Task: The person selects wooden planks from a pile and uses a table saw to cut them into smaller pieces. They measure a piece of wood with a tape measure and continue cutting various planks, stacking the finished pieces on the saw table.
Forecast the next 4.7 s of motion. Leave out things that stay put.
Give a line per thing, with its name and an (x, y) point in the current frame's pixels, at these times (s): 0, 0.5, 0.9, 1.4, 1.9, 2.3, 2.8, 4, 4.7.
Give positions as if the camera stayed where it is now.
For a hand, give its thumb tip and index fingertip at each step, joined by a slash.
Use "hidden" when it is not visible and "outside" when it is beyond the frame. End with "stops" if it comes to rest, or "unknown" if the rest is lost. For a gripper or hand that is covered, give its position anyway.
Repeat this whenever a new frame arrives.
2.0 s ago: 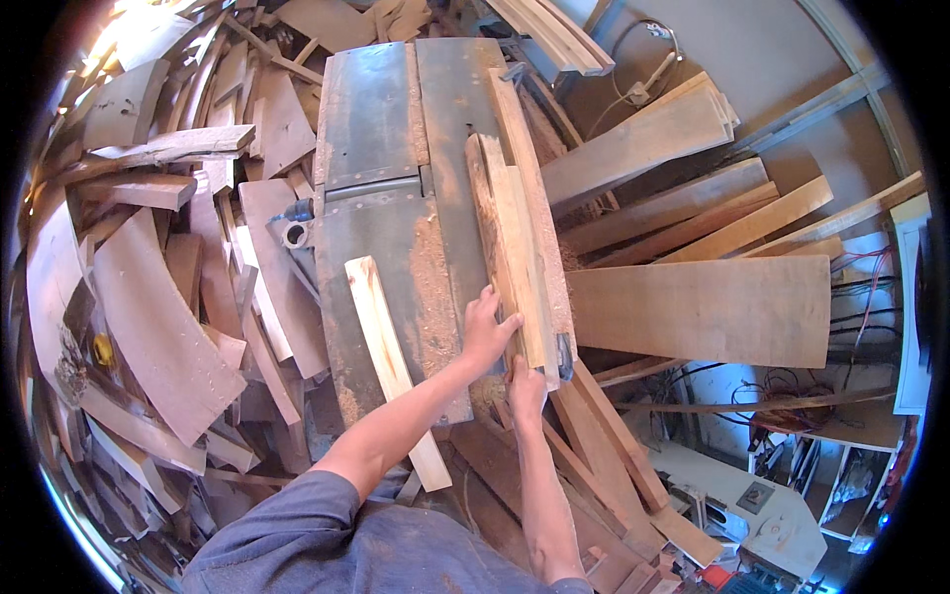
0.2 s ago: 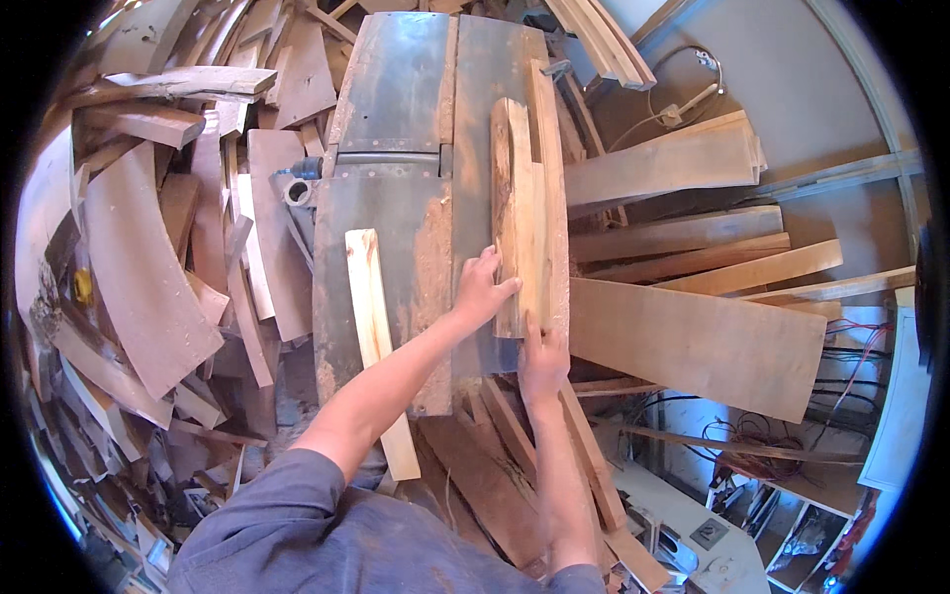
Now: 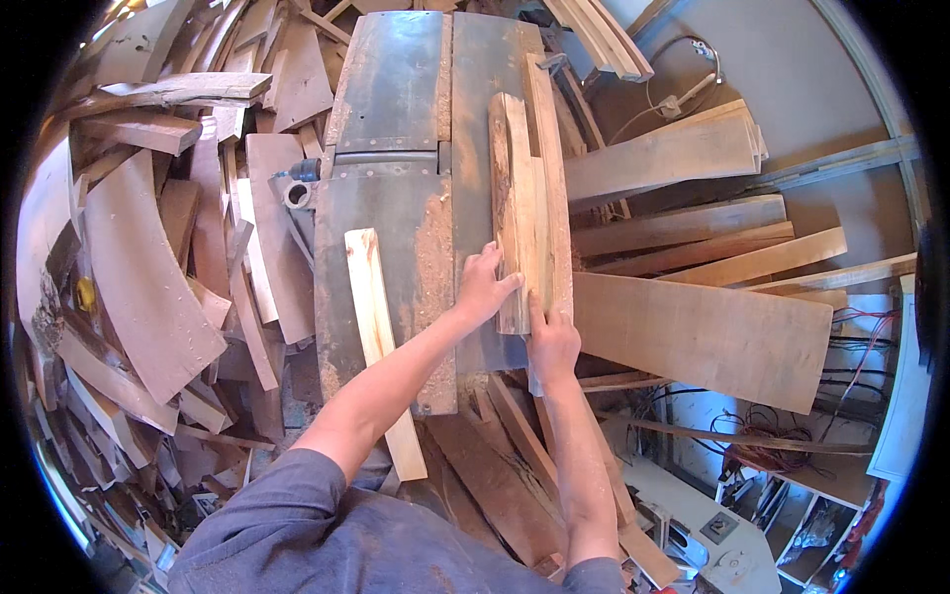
thick pale wooden plank: (514, 211) (512, 201) (513, 188) (512, 176) (512, 162) (511, 156) (511, 145) (509, 122) (509, 70)
left hand: (519, 279)/(503, 248) (480, 288)/(467, 258) (329, 324)/(310, 311) (339, 321)/(319, 314) (340, 323)/(319, 316) (342, 324)/(318, 317) (342, 325)/(317, 319) (406, 390)/(370, 352) (387, 352)/(349, 323)
right hand: (542, 324)/(536, 293) (544, 311)/(539, 274) (545, 295)/(539, 255) (545, 281)/(539, 237) (544, 268)/(538, 227) (543, 258)/(537, 218) (539, 245)/(536, 205) (536, 214)/(531, 176) (535, 151)/(525, 117)

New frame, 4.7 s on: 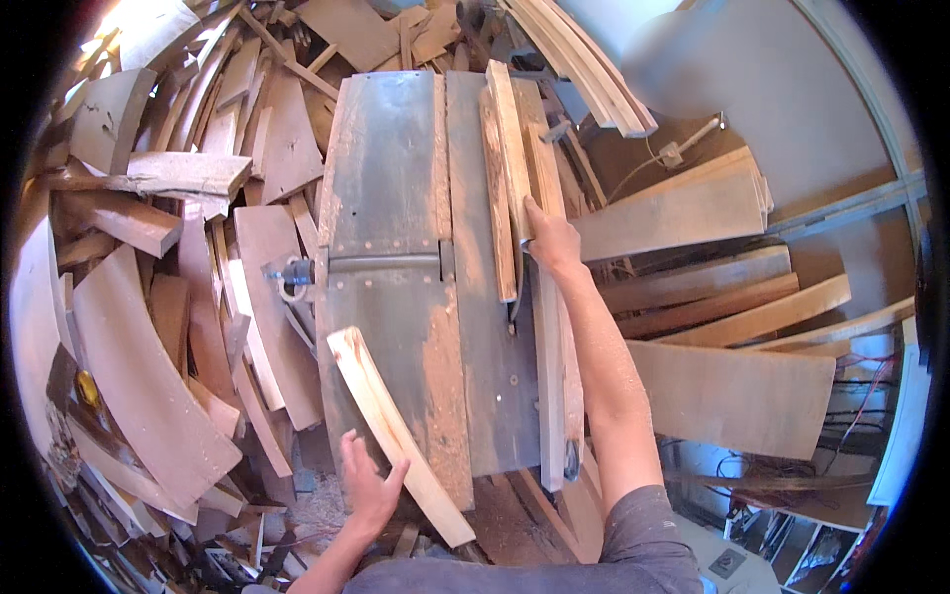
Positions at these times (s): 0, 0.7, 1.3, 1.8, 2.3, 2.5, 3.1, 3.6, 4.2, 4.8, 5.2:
thick pale wooden plank: (511, 146) (527, 117) (663, 320) (636, 478) outside outside outside outside (440, 587) (324, 496) (348, 522)
bark-edged wood offcut: (497, 193) (497, 193) (466, 192) (428, 374) (524, 526) (513, 511) outside hidden hidden hidden hidden
narrow wooden spacer strip: (549, 371) (549, 371) (549, 371) (549, 371) (549, 371) (549, 371) (549, 371) (549, 371) (549, 371) (552, 401) (513, 543)
left hand: (403, 462)/(363, 438) (468, 164)/(451, 162) (454, 136)/(449, 136) (357, 276)/(385, 277) (536, 499)/(536, 490) (549, 481)/(543, 456) outside outside outside/(471, 569) (299, 479)/(324, 465) (334, 510)/(357, 496)
right hand: (540, 238)/(529, 199) (553, 176)/(565, 182) (679, 458)/(650, 435) outside/(586, 560) outside outside outside outside outside/(519, 589) (537, 469)/(555, 467) (511, 576)/(504, 572)

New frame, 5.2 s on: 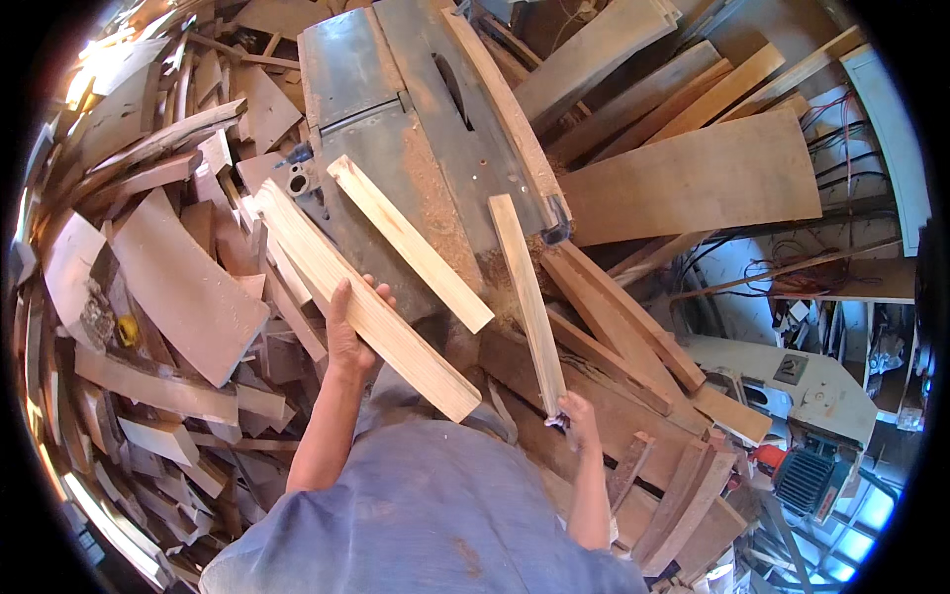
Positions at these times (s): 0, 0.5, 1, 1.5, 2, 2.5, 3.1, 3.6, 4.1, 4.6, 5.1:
thick pale wooden plank: (361, 304) (336, 306) (327, 313) (425, 274) (389, 296) (383, 292) (451, 261) (496, 266) (534, 310) (528, 288) (514, 235)
narrow wooden spacer strip: (530, 304) (530, 205) (512, 156) (514, 158) (518, 159) (521, 187) (515, 165) stops
left hand: (343, 281)/(367, 280) (320, 290)/(344, 288) (301, 284)/(325, 284) (416, 245)/(435, 255) (378, 267)/(401, 275) (369, 265)/(389, 273) (448, 242)/(463, 252) (488, 213)/(531, 237) (535, 331)/(545, 308) (532, 268)/(535, 245) (497, 214)/(493, 201)
right hand: (559, 396)/(550, 395) (567, 282)/(557, 287) (546, 232)/(540, 240) (523, 332)/(522, 329) (525, 244)/(551, 243) (561, 273)/(544, 277) (553, 322)/(542, 319) (569, 358)/(567, 343) (619, 389)/(636, 372) (572, 385)/(563, 382) (557, 336)/(544, 336)

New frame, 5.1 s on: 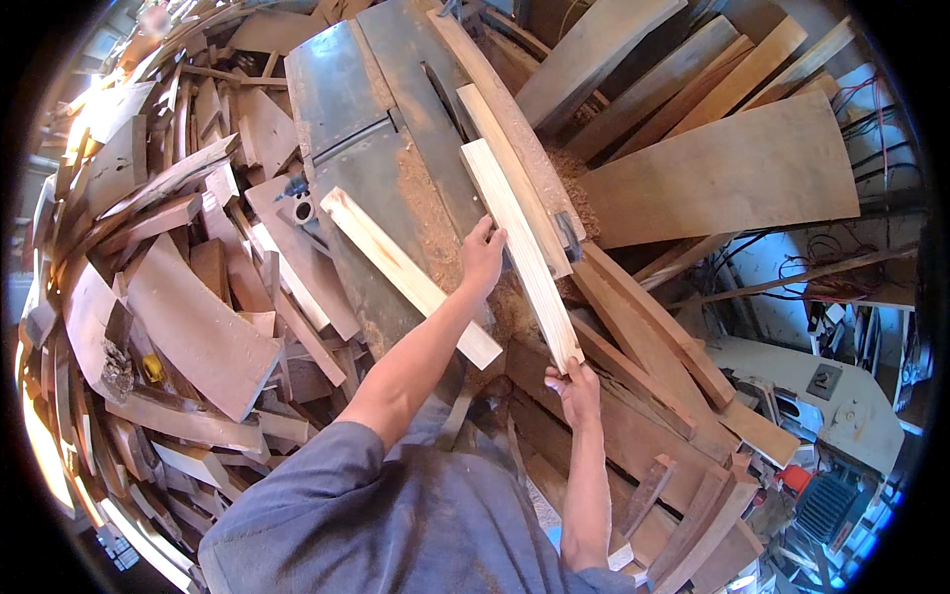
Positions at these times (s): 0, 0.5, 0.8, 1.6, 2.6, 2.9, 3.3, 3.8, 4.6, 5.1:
thick pale wooden plank: (524, 252) (519, 242) (515, 236) (507, 233) (503, 207) (499, 197) (491, 182) (487, 168) (475, 144) (464, 127)
left hand: (503, 231)/(498, 217) (497, 221)/(490, 206) (484, 212)/(478, 200) (483, 208)/(479, 195) (489, 209)/(482, 195) (495, 222)/(488, 207) (487, 205)/(482, 192) (479, 187)/(474, 176) (485, 196)/(479, 181) (496, 230)/(492, 208)
right hand: (575, 358)/(562, 357) (564, 355)/(557, 374) (558, 346)/(552, 366) (552, 345)/(546, 361) (544, 316)/(537, 335) (541, 307)/(534, 326) (535, 292)/(528, 312) (530, 271)/(525, 292) (517, 241)/(512, 263) (506, 216)/(499, 237)

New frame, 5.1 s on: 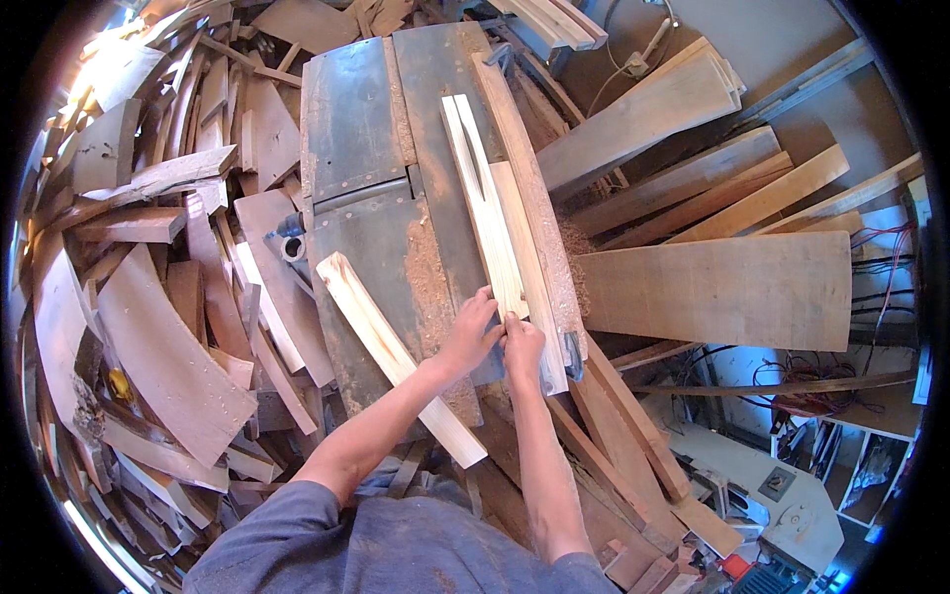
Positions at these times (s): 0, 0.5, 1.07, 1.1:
thick pale wooden plank: (487, 208) (483, 188) (477, 176) (478, 177)
left hand: (500, 329)/(500, 308) (494, 305)/(493, 285) (492, 290)/(488, 265) (492, 290)/(488, 265)
right hand: (511, 313)/(500, 334) (505, 289)/(495, 309) (531, 282)/(535, 282) (531, 280)/(534, 279)

